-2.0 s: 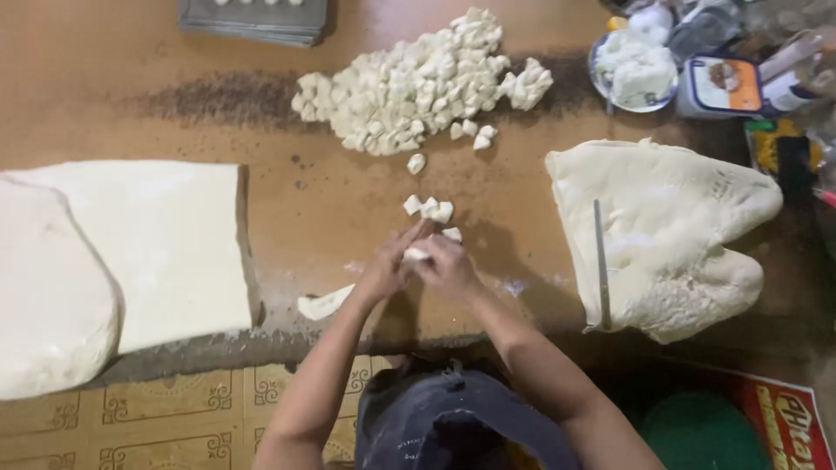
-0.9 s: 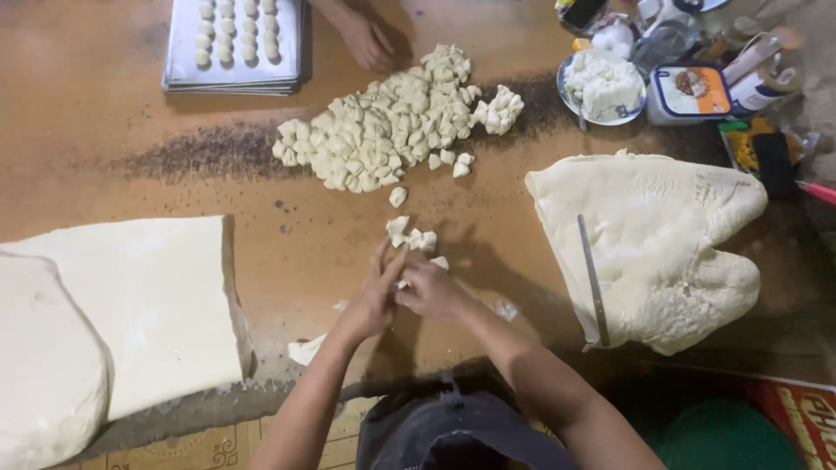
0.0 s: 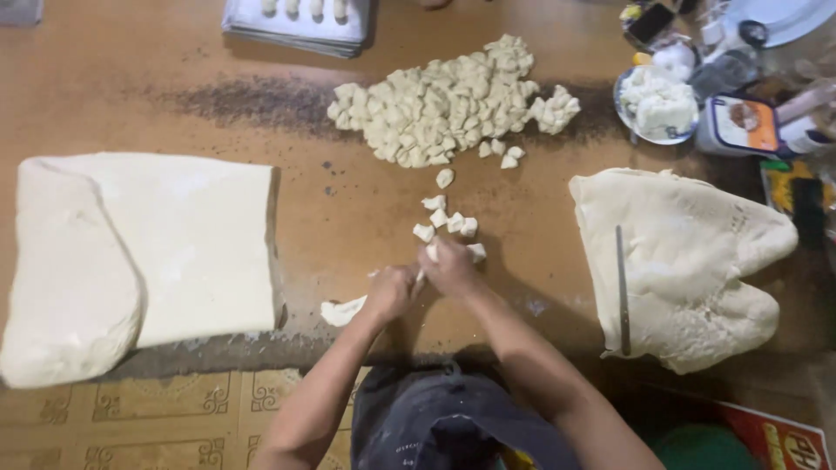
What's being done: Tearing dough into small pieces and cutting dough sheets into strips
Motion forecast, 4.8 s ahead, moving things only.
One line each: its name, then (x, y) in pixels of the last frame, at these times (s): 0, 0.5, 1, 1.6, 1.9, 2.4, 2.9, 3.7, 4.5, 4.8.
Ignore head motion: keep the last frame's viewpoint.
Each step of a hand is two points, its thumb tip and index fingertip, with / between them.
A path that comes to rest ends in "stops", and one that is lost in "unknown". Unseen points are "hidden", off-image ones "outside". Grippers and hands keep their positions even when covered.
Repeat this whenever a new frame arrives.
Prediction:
short dough strip: (353, 308) (357, 315) (369, 315) (362, 302) (368, 309) (376, 294) (423, 274) hidden (519, 276) (485, 265)
left hand: (423, 282)/(416, 287) (415, 279)/(421, 274) (436, 282)/(444, 238) (415, 284)/(427, 240) (435, 304)/(419, 315) (426, 272)/(433, 255) (421, 277)/(435, 237) (464, 268)/(462, 272) (540, 274)/(540, 263) (484, 270)/(488, 250)
right hand: (415, 252)/(429, 250) (409, 279)/(414, 261) (444, 281)/(442, 271) (417, 282)/(426, 282) (431, 259)/(443, 266) (413, 275)/(420, 256) (421, 276)/(418, 267) (467, 238)/(480, 245) (501, 224)/(497, 231) (491, 277)/(485, 262)

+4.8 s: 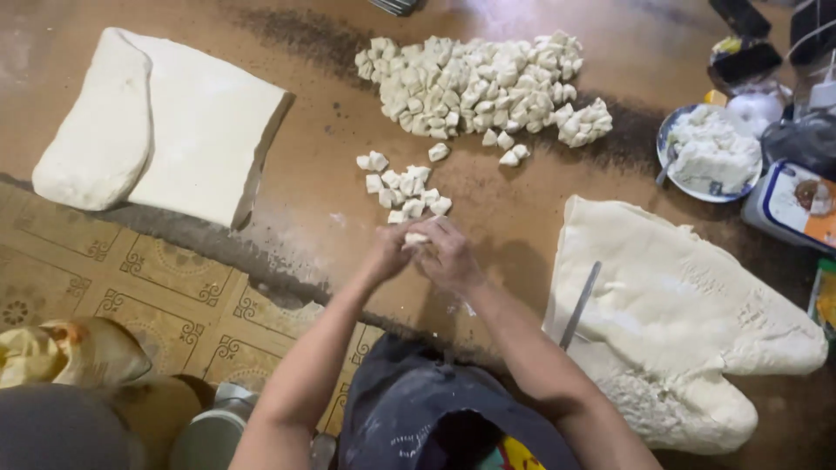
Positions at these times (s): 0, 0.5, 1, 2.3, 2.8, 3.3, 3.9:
short dough strip: (415, 239) (430, 252) (312, 276) (345, 294) (483, 248) (469, 246) (445, 228)
left hand: (423, 248)/(432, 229) (416, 266)/(426, 202) (331, 291)/(323, 269) (336, 316)/(346, 250) (469, 269)/(466, 263) (466, 260)/(479, 236) (439, 236)/(459, 214)
right hand: (404, 246)/(407, 232) (424, 252)/(429, 253) (431, 248)/(453, 212) (347, 310)/(353, 276) (471, 247)/(485, 251) (466, 255)/(472, 239) (438, 227)/(441, 219)

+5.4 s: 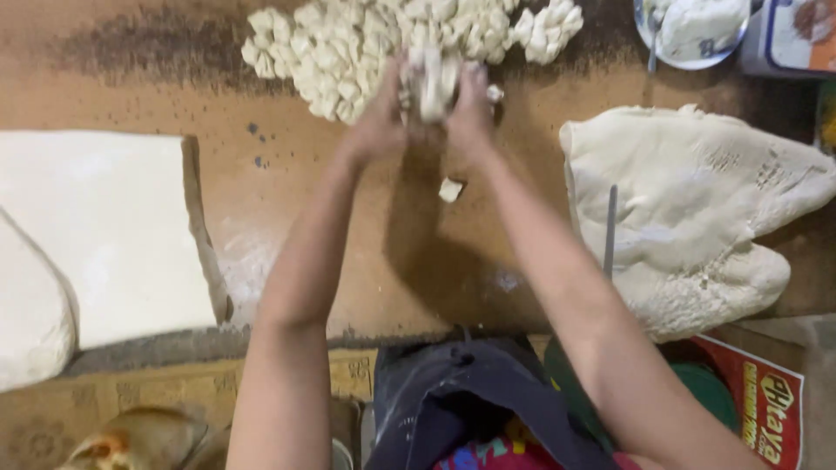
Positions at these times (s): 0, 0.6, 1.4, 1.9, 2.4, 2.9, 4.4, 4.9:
long thin metal knife: (610, 248) (606, 258) (629, 237) (581, 119) (710, 276) (748, 312) (751, 285) (734, 283)
small dough piece: (451, 191) (461, 172) hidden hidden hidden hidden hidden hidden
left hand: (444, 136)/(423, 44) (445, 168)/(439, 168) (585, 309)/(571, 310) (606, 323)/(582, 320) (508, 337)/(487, 316) (504, 335)/(489, 315) (502, 337)/(488, 325) (504, 335)/(488, 324)
right hand: (439, 104)/(454, 49) (595, 293)/(615, 264) (643, 274)/(641, 244) (595, 173)/(593, 127) (728, 314)/(728, 287) (758, 339)/(769, 313) (761, 313)/(777, 287) (742, 311)/(756, 285)

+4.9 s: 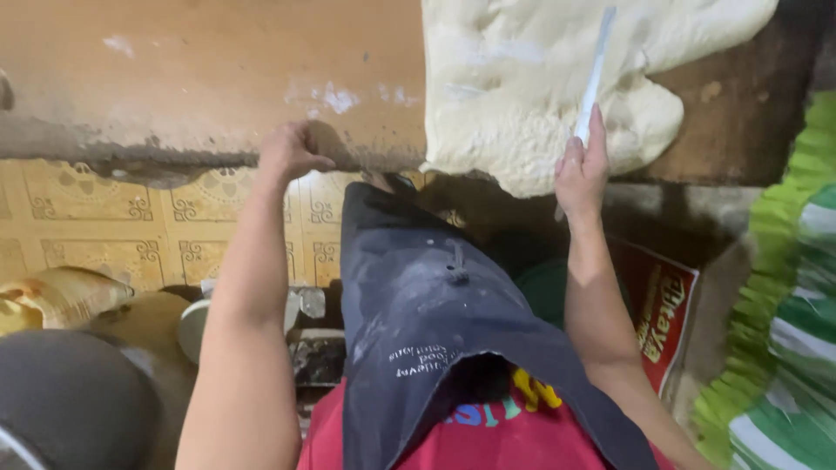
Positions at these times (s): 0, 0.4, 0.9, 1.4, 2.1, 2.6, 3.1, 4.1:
long thin metal knife: (585, 115) (560, 80) (555, 90) (559, 72) (563, 72) (493, 52) outside outside
left hand: (332, 168)/(314, 153) (332, 167)/(314, 150) (331, 165)/(312, 150) (328, 165)/(304, 152) (328, 166)/(307, 151) (437, 146)/(422, 148) (437, 141)/(434, 151) (424, 148)/(422, 147)
right hand: (577, 141)/(597, 106) (555, 108)/(572, 70) (549, 112)/(563, 79) (547, 103)/(564, 68) (551, 105)/(568, 70) (491, 97)/(498, 49) outside (468, 10)/outside

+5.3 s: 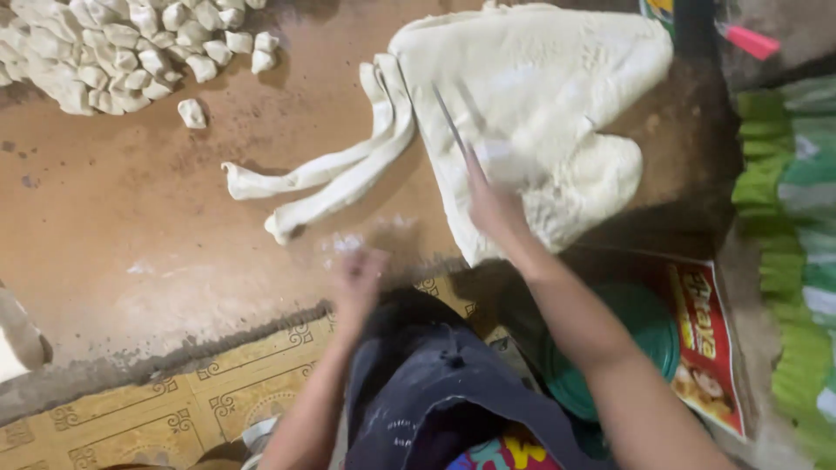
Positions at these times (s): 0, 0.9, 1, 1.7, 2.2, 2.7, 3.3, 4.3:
long thin metal knife: (462, 146) (507, 334) (511, 332) (499, 122) stops
long dough strip: (329, 164) (329, 164) (329, 164) (329, 164) (351, 181) (317, 161) (181, 213) (253, 143)
long dough strip: hidden (439, 163) (437, 155) (419, 175) stops
left hand: (386, 266)/(380, 267) (431, 280)/(423, 283) (400, 280)/(390, 278) (353, 211)/(385, 191) (324, 208)/(325, 196) (349, 169)/(332, 130) (269, 179)/(275, 167) (245, 143)/(235, 72)
right hand: (469, 193)/(461, 144) (520, 368)/(508, 331) (526, 375)/(519, 339) (373, 181)/(363, 168) (360, 91)/(372, 69) (273, 156)/(321, 145) (193, 165)/(225, 167) (237, 126)/(238, 106)

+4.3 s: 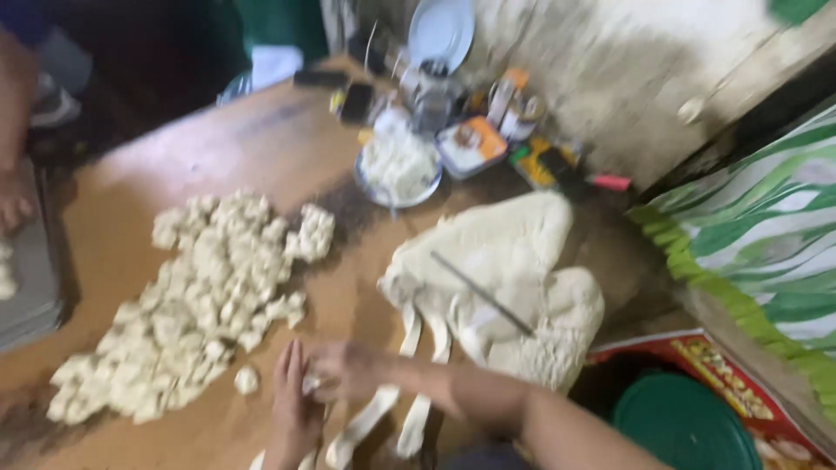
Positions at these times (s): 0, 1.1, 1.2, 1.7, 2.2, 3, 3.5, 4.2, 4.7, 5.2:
long dough strip: (308, 385) (265, 465) outside (303, 397) (298, 440) (280, 459) (277, 451) (310, 400) (304, 440) (287, 431)
left hand: (303, 388)/(292, 338) (326, 412)/(307, 378) (315, 415)/(296, 370) (305, 411)/(308, 385) (293, 404)/(280, 375) (337, 437)/(345, 420) (316, 418)/(311, 420) (313, 402)/(321, 396) (297, 418)/(295, 408) (331, 426)/(332, 429)
right hand: (306, 380)/(303, 363) (328, 407)/(318, 342) (325, 408)/(312, 379) (297, 404)/(300, 391) (291, 409)/(285, 403) (323, 380)/(345, 374) (293, 414)/(302, 407) (293, 378)/(307, 377) (279, 426)/(282, 410) (301, 409)/(319, 402)

